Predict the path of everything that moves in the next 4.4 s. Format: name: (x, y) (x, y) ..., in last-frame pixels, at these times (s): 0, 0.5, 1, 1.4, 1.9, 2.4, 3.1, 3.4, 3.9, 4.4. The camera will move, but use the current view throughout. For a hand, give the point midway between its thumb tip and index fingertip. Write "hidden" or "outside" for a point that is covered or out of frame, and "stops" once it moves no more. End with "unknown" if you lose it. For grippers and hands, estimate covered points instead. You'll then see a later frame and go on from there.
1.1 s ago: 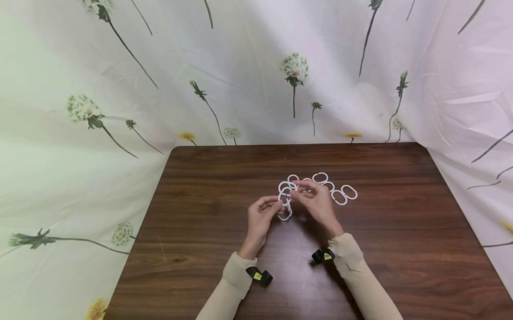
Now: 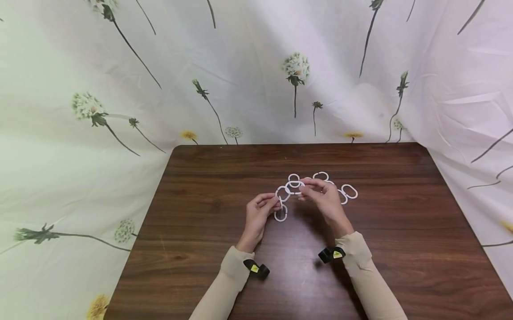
white plastic ring: (295, 188) (294, 189) (293, 193) (291, 192) (291, 192) (290, 193) (287, 191) (282, 190) stops
left hand: (267, 197) (265, 192) (266, 184) (271, 187) (273, 190) (273, 190) (270, 190) (266, 189) stops
right hand: (290, 185) (290, 186) (288, 189) (287, 189) (285, 189) (285, 189) (285, 186) (294, 179) (303, 178) (304, 181)

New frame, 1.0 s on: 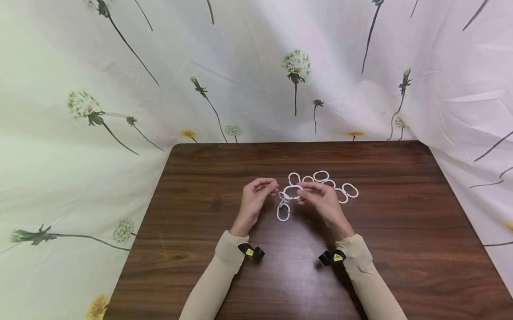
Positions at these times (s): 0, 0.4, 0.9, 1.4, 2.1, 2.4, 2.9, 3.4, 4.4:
white plastic ring: (293, 192) (291, 192) (291, 192) (290, 192) (287, 191) (282, 189) stops
right hand: (288, 189) (287, 189) (285, 188) (285, 189) (285, 185) (294, 178) (303, 177) (304, 180) (298, 182)

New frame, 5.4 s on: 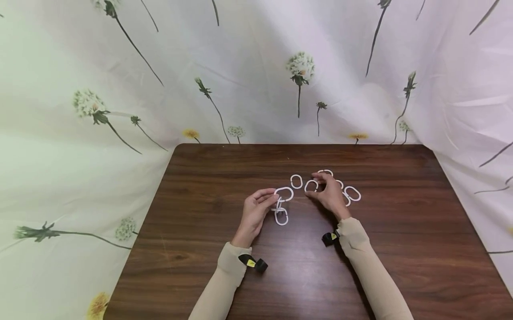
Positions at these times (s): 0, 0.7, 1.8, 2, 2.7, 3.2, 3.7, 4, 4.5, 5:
white plastic ring: (311, 187) (316, 189) (314, 196) (313, 195) (312, 200) (310, 196) (306, 194) (304, 191) (299, 189) (297, 189)
right hand: (299, 183) (300, 188) (307, 191) (307, 192) (305, 196) (304, 195) (299, 193) (298, 191) (293, 190) (291, 190)

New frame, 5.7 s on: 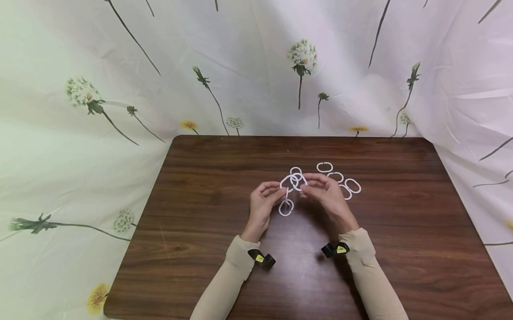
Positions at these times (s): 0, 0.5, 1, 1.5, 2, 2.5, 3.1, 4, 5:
white plastic ring: (298, 182) (299, 181) (299, 182) (296, 185) (295, 189) (295, 192) (296, 191) (291, 190) (286, 185)

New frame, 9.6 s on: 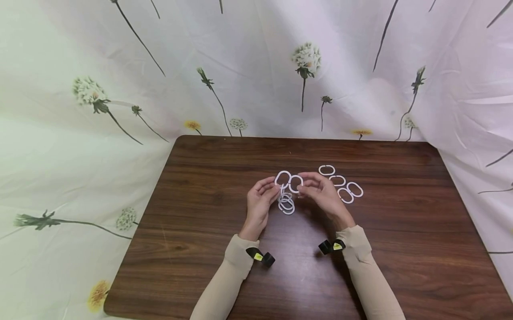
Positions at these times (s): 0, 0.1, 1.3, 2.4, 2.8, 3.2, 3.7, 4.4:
white plastic ring: (283, 180) (283, 179) (286, 183) (294, 190) stops
white plastic ring: (296, 184) (296, 184) (296, 182) (302, 175) (301, 175) (300, 175) (298, 177) (296, 179)
left hand: (268, 182) (269, 183) (272, 186) (280, 194) (281, 194) (277, 186) stops

